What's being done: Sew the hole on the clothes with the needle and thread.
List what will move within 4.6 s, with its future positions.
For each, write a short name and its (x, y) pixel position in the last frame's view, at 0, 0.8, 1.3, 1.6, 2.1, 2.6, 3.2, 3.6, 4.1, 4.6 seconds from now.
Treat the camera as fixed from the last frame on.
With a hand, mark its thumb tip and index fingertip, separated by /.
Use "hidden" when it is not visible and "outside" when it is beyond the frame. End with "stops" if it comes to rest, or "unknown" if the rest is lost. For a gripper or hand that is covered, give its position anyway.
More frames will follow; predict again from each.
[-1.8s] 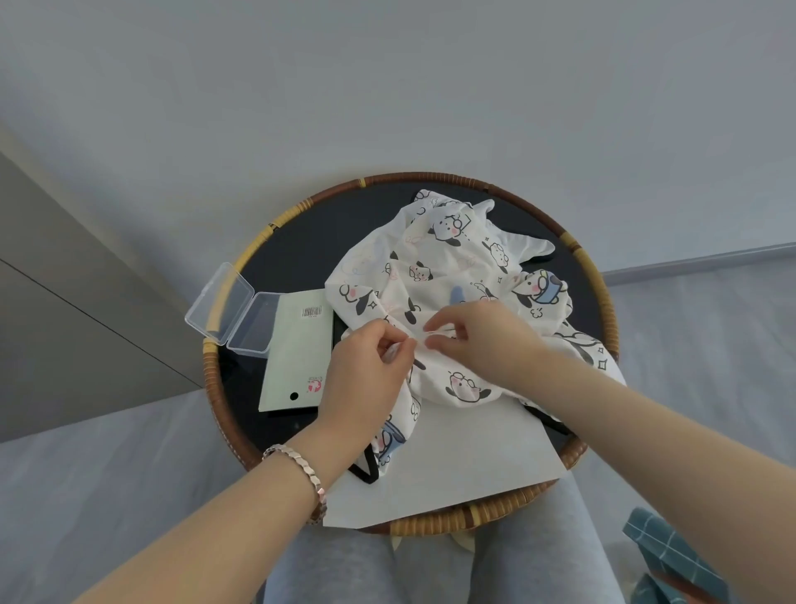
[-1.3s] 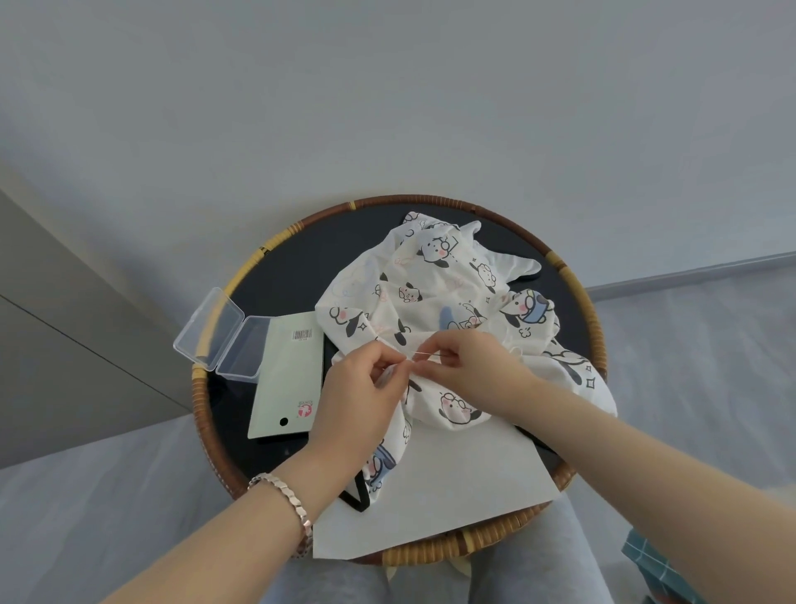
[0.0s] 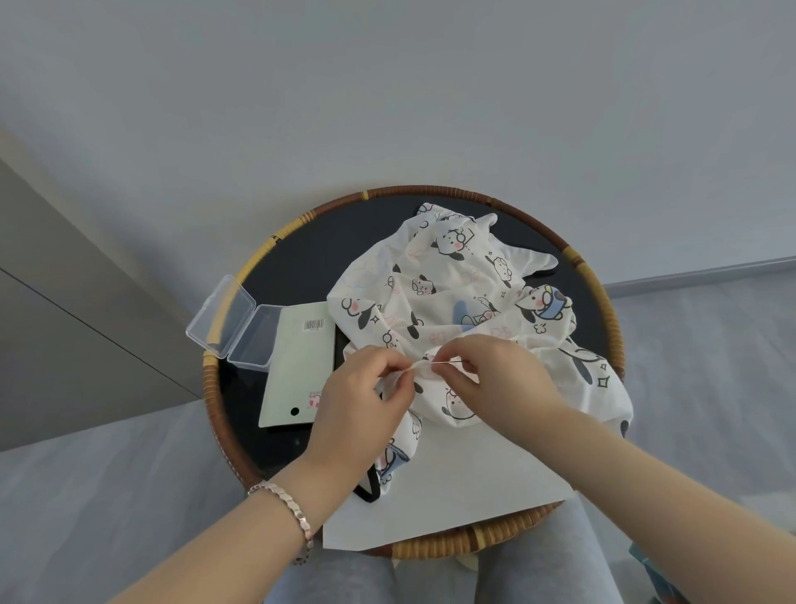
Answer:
sewing needle with white thread: (433, 362) (453, 356) (436, 379) (427, 399) (425, 397) (427, 389) (442, 386) (434, 355) (505, 291) (434, 360)
left hand: (410, 372)/(409, 370) (418, 384)/(425, 379) (416, 372)/(418, 376) (418, 373)/(419, 372) (426, 379)/(430, 385) (420, 372)/(428, 368) (437, 387)/(444, 384) (437, 385)/(444, 384) (421, 376)/(429, 385) (417, 371)/(426, 376)
right hand: (431, 356)/(428, 356) (448, 363)/(448, 364) (450, 378)/(431, 388) (433, 394)/(420, 409) (429, 391)/(418, 411) (435, 410)/(412, 389) (432, 371)/(427, 395) (434, 337)/(424, 345) (535, 289)/(518, 288) (431, 357)/(436, 365)

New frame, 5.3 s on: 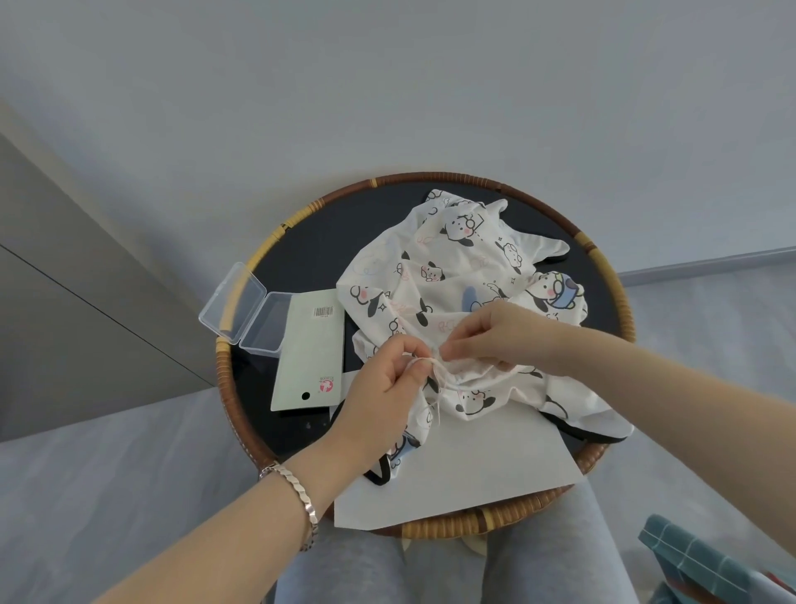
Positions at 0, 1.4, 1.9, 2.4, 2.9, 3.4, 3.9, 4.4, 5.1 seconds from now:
sewing needle with white thread: (438, 360) (444, 344) (471, 310) (445, 363) (466, 352) (458, 380) (458, 388) stops
left hand: (426, 358)/(433, 364) (425, 358)/(432, 365) (426, 356)/(435, 360) (432, 374)/(423, 350) (371, 397)/(369, 386) (426, 403)/(411, 398) (429, 404)/(421, 395) (428, 402)/(420, 404) (430, 402)/(431, 392)
right hand: (432, 355)/(445, 366) (441, 335)/(441, 344) (475, 295)/(477, 301) (436, 371)/(452, 367) (461, 359)/(475, 359) (457, 393)/(469, 386) (459, 403)/(470, 396) stops

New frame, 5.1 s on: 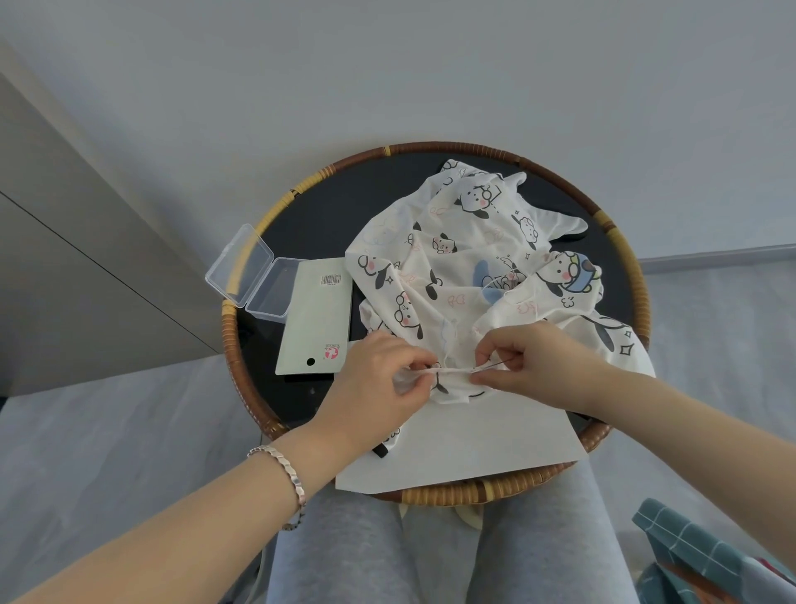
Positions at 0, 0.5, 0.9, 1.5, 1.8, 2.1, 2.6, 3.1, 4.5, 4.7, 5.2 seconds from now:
sewing needle with white thread: (468, 360) (472, 338) (452, 348) (447, 355) (438, 367) (442, 363) (448, 334) (510, 286) (453, 332) (475, 328) (434, 332)
left hand: (437, 372)/(439, 362) (438, 372)/(442, 367) (432, 368)/(439, 362) (429, 367)/(437, 364) (431, 368)/(438, 366) (439, 369)/(445, 365) (454, 337)/(453, 340) (411, 330)/(414, 336) (434, 338)/(436, 342) (416, 329)/(418, 334) (422, 331)/(422, 335)
right hand: (468, 375)/(481, 367) (470, 341)/(472, 340) (461, 336)/(451, 342) (454, 345)/(442, 350) (443, 361)/(432, 370) (443, 358)/(436, 359) (449, 337)/(439, 330) (542, 287)/(521, 287) (439, 351)/(463, 370) (482, 328)/(505, 345) (432, 332)/(430, 330)

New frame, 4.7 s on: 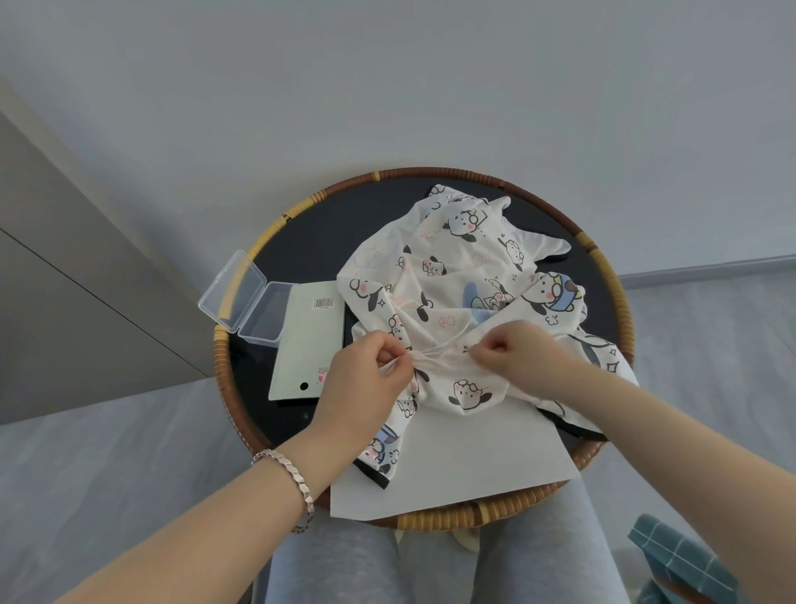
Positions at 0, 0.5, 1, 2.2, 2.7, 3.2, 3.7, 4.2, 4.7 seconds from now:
sewing needle with white thread: (466, 350) (426, 355) (501, 336) (493, 385) (420, 360) (431, 354) (421, 380) (420, 384) (424, 372)
left hand: (409, 352)/(411, 357) (414, 354)/(414, 358) (404, 355)/(405, 359) (390, 348)/(391, 357) (414, 362)/(415, 360) (409, 361)/(414, 367) (409, 360)/(411, 364) (416, 370)/(419, 378) (423, 370)/(424, 367)
right hand: (473, 350)/(496, 366) (424, 355)/(422, 352) (509, 333)/(522, 354) (491, 389)/(498, 395) (417, 364)/(426, 374) (459, 341)/(434, 351) (432, 379)/(419, 392) (433, 381)/(417, 399) (425, 373)/(412, 384)

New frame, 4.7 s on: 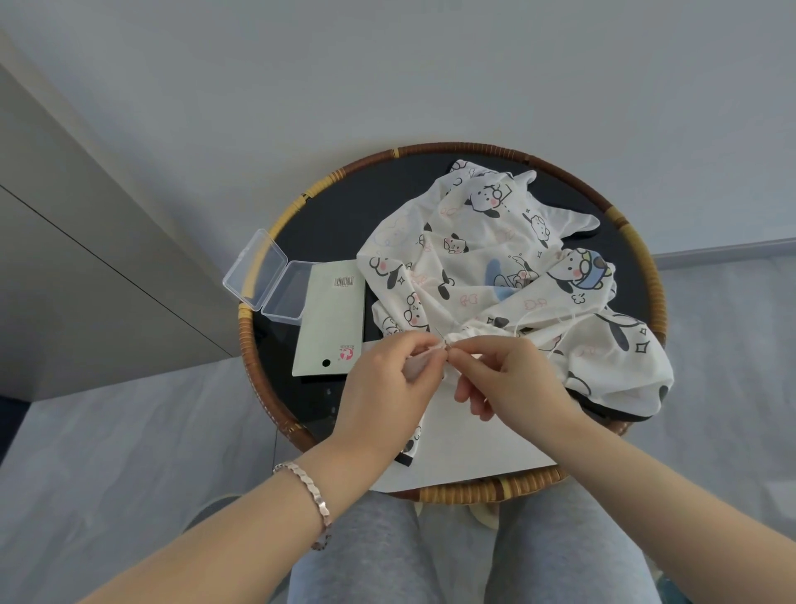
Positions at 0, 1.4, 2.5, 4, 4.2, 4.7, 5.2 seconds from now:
sewing needle with white thread: (446, 349) (480, 275) (513, 266) (472, 299) (486, 296) (483, 290) (440, 327)
left hand: (445, 346)/(447, 344) (457, 322)/(457, 334) (440, 333)/(440, 341) (437, 343)/(440, 348) (437, 341)/(442, 345) (431, 343)/(439, 342) (426, 347)/(435, 343)
right hand: (448, 349)/(435, 360) (490, 258)/(479, 254) (539, 249)/(536, 260) (475, 293)/(479, 302) (491, 285)/(498, 296) (490, 274)/(491, 279) (458, 314)/(439, 319)

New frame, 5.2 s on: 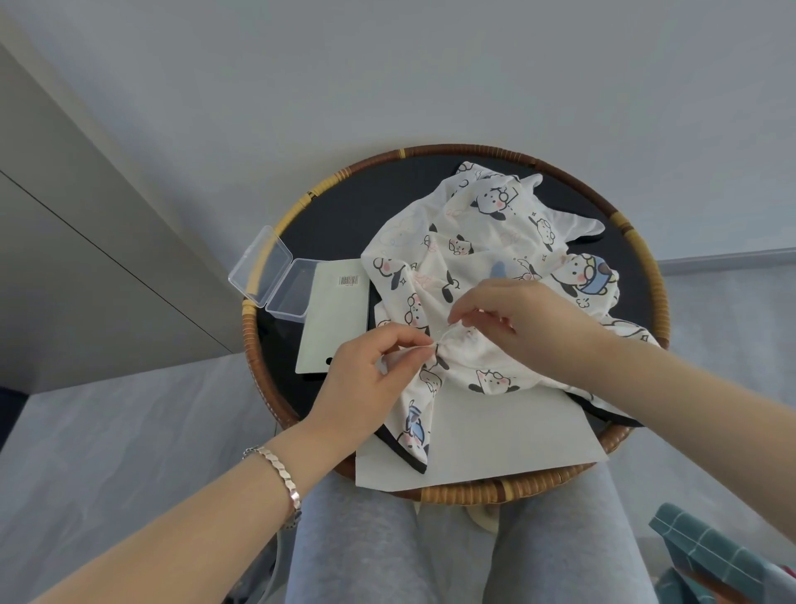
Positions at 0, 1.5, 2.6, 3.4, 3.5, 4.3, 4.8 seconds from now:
sewing needle with white thread: (445, 328) (440, 340) (449, 329) (462, 271) (493, 239) (443, 321) (549, 281)
left hand: (432, 347)/(441, 343) (428, 347)/(438, 344) (454, 337)/(452, 332) (451, 304)/(450, 314) (427, 319)/(420, 330) (437, 313)/(431, 318) (423, 316)/(419, 326)
right hand: (464, 315)/(444, 320) (458, 325)/(439, 334) (455, 333)/(442, 333) (471, 261)/(461, 257) (506, 228)/(492, 225) (434, 321)/(445, 329) (565, 288)/(560, 290)

